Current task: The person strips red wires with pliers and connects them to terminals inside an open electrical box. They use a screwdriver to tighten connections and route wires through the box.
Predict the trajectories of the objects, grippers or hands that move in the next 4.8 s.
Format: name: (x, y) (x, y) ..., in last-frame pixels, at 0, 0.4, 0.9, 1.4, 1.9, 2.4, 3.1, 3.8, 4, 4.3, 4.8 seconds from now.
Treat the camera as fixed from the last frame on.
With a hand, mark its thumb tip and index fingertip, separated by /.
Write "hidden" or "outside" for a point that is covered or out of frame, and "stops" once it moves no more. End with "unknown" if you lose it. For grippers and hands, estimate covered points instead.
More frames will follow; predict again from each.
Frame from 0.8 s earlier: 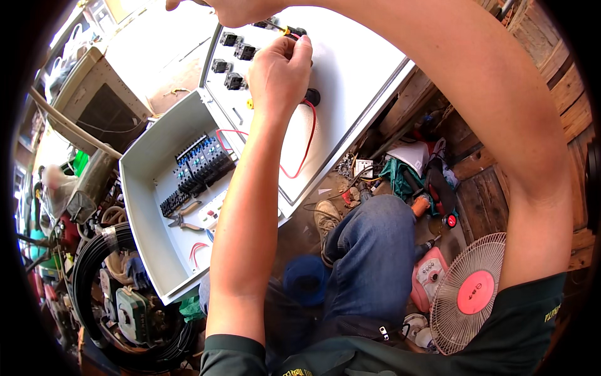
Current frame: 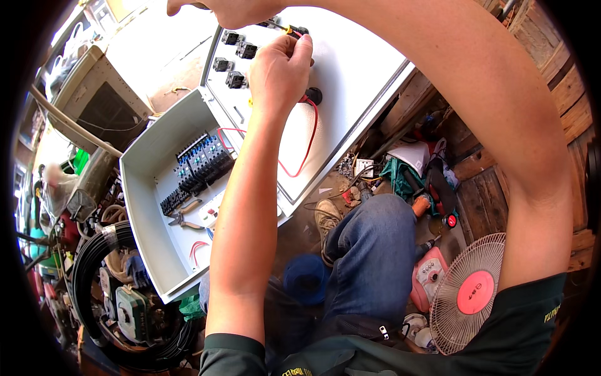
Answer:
screwdriver with dark shaft: (269, 23) (267, 22) (268, 21) (268, 22) (271, 21) (268, 21) (266, 23) (258, 24) (257, 22) (258, 25) (262, 21)
short red wire: (296, 35) (295, 35) (296, 35) (293, 35) hidden hidden hidden (303, 54) (311, 52) stops
left hand: (309, 39)/(305, 56) (306, 39)/(304, 55) (307, 39)/(305, 56) (304, 37)/(302, 53) (307, 38)/(302, 53) (308, 37)/(303, 51) (308, 39)/(304, 52) (298, 42)/(293, 24) (309, 33)/(306, 21) stops
right hand: (224, 10)/(189, 13) (215, 10)/(176, 14) (219, 9)/(185, 12) (216, 8)/(182, 13) (216, 8)/(195, 12) (208, 16)/(188, 17) (219, 18)/(200, 11) (225, 9)/(198, 16) (229, 9)/(197, 13) (221, 8)/(205, 7) (227, 3)/(204, 1)

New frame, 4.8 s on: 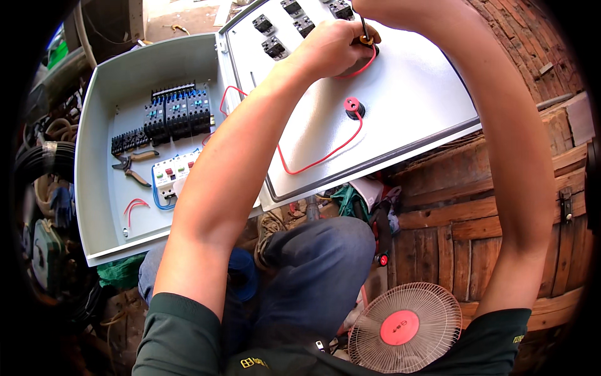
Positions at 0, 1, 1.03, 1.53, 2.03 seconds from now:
left hand: (371, 52)/(375, 40) (371, 46)/(373, 36) (370, 47)/(371, 37) (367, 48)/(367, 43) (254, 146)/(261, 115)

